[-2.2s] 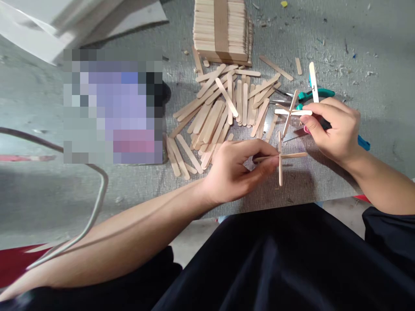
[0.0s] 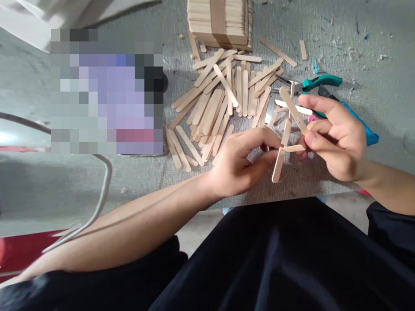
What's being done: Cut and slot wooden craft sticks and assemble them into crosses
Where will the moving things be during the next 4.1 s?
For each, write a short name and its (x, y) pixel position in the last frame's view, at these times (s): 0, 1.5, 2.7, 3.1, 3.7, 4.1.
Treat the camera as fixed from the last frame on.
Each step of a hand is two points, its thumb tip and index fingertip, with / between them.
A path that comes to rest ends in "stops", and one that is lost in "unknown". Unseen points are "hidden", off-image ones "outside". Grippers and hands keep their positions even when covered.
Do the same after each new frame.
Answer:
side-notched craft stick: (282, 150) (281, 166) (278, 161) (278, 160) (274, 154) (273, 154)
slotted craft stick: (285, 149) (286, 165) (284, 160) (283, 159) (281, 152) (282, 152)
slotted craft stick: (298, 118) (289, 135) (293, 130) (292, 129) (331, 102) (302, 135)
left hand: (283, 156)/(280, 158) (286, 162)/(280, 168) (279, 159)/(276, 163) (282, 159)/(279, 161) (274, 147)/(272, 156) (278, 146)/(272, 159)
right hand: (302, 138)/(298, 106) (279, 166)/(292, 163) (289, 146)/(279, 150) (288, 151)/(291, 159) (319, 113)/(313, 121) (290, 153)/(282, 143)

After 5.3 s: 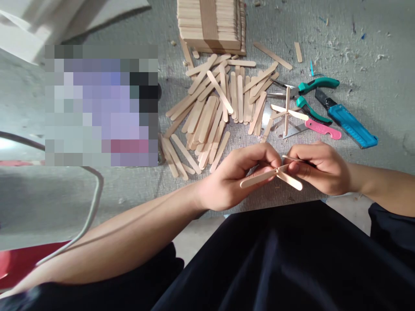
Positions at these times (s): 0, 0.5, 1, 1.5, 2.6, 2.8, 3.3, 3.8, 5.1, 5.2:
side-notched craft stick: (272, 174) (271, 171) (269, 175) (273, 188) (286, 156) (273, 170) (270, 172) (271, 174) (277, 184) (277, 184)
slotted craft stick: (280, 174) (280, 172) (278, 172) (282, 184) (247, 145) (272, 153) (276, 167) (277, 169) (282, 186) (283, 186)
slotted craft stick: (292, 159) (293, 163) (311, 174) (304, 195) (321, 152) (305, 159) (304, 150) (303, 147) (312, 172) (311, 170)
left hand: (281, 173)/(273, 177) (282, 176)/(271, 176) (280, 177)/(268, 178) (277, 186)/(270, 188) (259, 155)/(240, 157) (275, 158)/(261, 157) (281, 171)/(268, 168) (277, 167)/(268, 170) (287, 186)/(273, 183) (285, 186)/(271, 184)
right hand: (285, 184)/(296, 180) (282, 176)/(292, 178) (289, 171)/(285, 171) (296, 183)/(284, 175) (301, 159)/(306, 161) (286, 179)/(302, 180) (285, 174)/(295, 177) (284, 165)/(299, 175) (287, 180)/(299, 183) (286, 177)/(298, 183)

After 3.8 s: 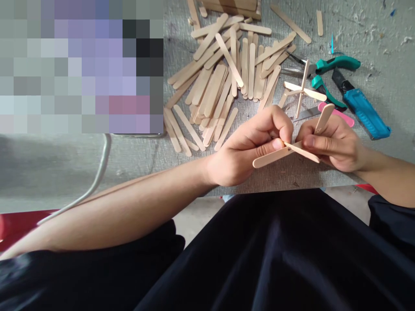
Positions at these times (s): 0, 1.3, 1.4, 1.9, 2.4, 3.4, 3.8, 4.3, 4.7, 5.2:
side-notched craft stick: (284, 152) (287, 164) (288, 165) (288, 164) (289, 164) (281, 131) (284, 127) (286, 128) (288, 130) (292, 132)
slotted craft stick: (292, 147) (294, 166) (294, 166) (294, 168) (295, 167) (288, 123) (285, 113) (278, 104) (289, 124) (297, 140)
slotted craft stick: (320, 126) (326, 154) (325, 152) (322, 155) (324, 153) (315, 115) (314, 110) (307, 119) (297, 136) (293, 150)
left hand: (293, 143)/(280, 148) (300, 165)/(283, 163) (297, 166)/(280, 164) (291, 165)/(280, 167) (296, 169)/(279, 166) (294, 131)/(276, 131) (288, 118)/(271, 122) (278, 111)/(267, 115) (296, 131)/(277, 134) (302, 152)/(284, 146)
right hand: (300, 142)/(310, 158) (299, 160)/(310, 166) (298, 157)/(309, 165) (299, 153)/(308, 165) (292, 164)/(309, 165) (298, 135)/(294, 146) (300, 131)/(297, 145) (298, 128)/(296, 125) (303, 132)/(301, 133) (299, 137)/(304, 135)

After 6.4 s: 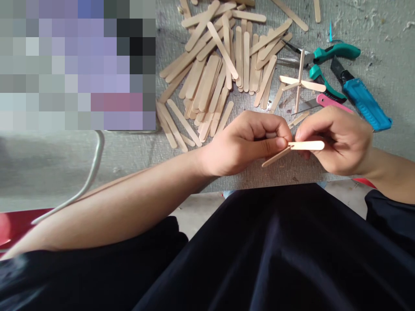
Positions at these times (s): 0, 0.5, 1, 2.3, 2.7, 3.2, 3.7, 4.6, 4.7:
slotted craft stick: (294, 145) (294, 138) (292, 146) (293, 140) (293, 138) (295, 141) (294, 142) (296, 142) (290, 124)
slotted craft stick: (286, 151) (287, 144) (285, 152) (289, 146) (291, 144) (290, 148) (286, 144) (288, 145) (285, 153)
left hand: (298, 156)/(282, 158) (295, 143)/(286, 148) (295, 156)/(281, 154) (285, 137)/(280, 144) (289, 139)/(282, 145) (278, 136)/(274, 142) (283, 140)/(276, 145) (280, 136)/(277, 144) (281, 123)/(273, 133)
right hand: (294, 150)/(298, 148) (297, 135)/(304, 131) (296, 156)/(308, 140) (296, 138)/(314, 122) (298, 134)/(305, 123) (298, 141)/(307, 129) (295, 146)/(304, 142) (289, 150)/(290, 161) (285, 165)/(287, 175)

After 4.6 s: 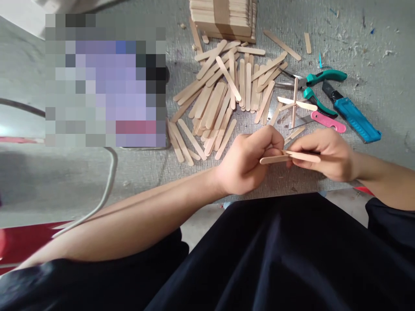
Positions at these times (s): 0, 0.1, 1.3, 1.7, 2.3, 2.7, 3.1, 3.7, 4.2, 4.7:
side-notched craft stick: (292, 136) (292, 136) (292, 136) (284, 145) (290, 158) (289, 156) (305, 156) (296, 189) (310, 146) (302, 149)
slotted craft stick: (292, 155) (287, 139) (261, 107) (259, 109) (262, 115) (260, 136) (274, 141) (278, 153) (280, 137) (285, 142)
slotted craft stick: (285, 158) (283, 166) (326, 78) (292, 157) (299, 169) (302, 172) (328, 169) (324, 194) (338, 150) (329, 147)
left hand: (278, 150)/(276, 157) (278, 139)/(272, 148) (262, 113)/(255, 119) (263, 119)/(253, 120) (259, 120)/(256, 125) (264, 140)/(254, 143) (278, 145)/(277, 150) (288, 161)/(287, 157) (281, 144)/(279, 135) (289, 153)/(282, 153)
right hand: (286, 163)/(288, 173) (283, 176)/(286, 186) (314, 96)/(317, 82) (295, 142)/(287, 142) (301, 153)/(307, 162) (297, 151)/(305, 159) (305, 154)/(314, 157) (295, 191)/(298, 187) (311, 154)/(307, 160) (302, 155)/(304, 161)

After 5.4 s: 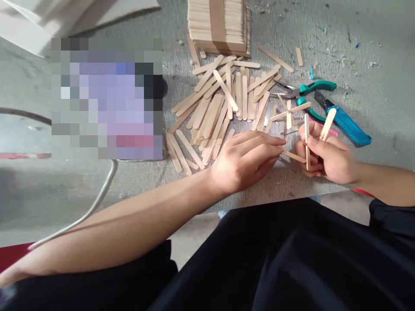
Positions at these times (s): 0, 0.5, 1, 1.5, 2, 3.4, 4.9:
assembled craft stick cross: (289, 112) (289, 112) (289, 112) (289, 112) (289, 112) (289, 112) (278, 150)
side-notched craft stick: (307, 143) (303, 151) (303, 151) (304, 154) (304, 158) (284, 159) hidden
slotted craft stick: (289, 155) (285, 148) (285, 146) (285, 149) (284, 152) (275, 151) (256, 163)
slotted craft stick: (326, 131) (320, 136) (320, 136) (326, 140) (329, 148) hidden (330, 183)
left hand: (278, 157)/(283, 157) (277, 151)/(276, 156) (273, 150)/(274, 157) (275, 151)/(273, 159) (274, 151)/(273, 161) (277, 155)/(264, 157) (280, 165)/(276, 162)
right hand: (303, 139)/(307, 141) (303, 144)/(309, 151) (302, 144)/(310, 151) (305, 149)/(308, 152) (306, 155)/(307, 157) (288, 157)/(287, 163) (300, 170)/(303, 172)

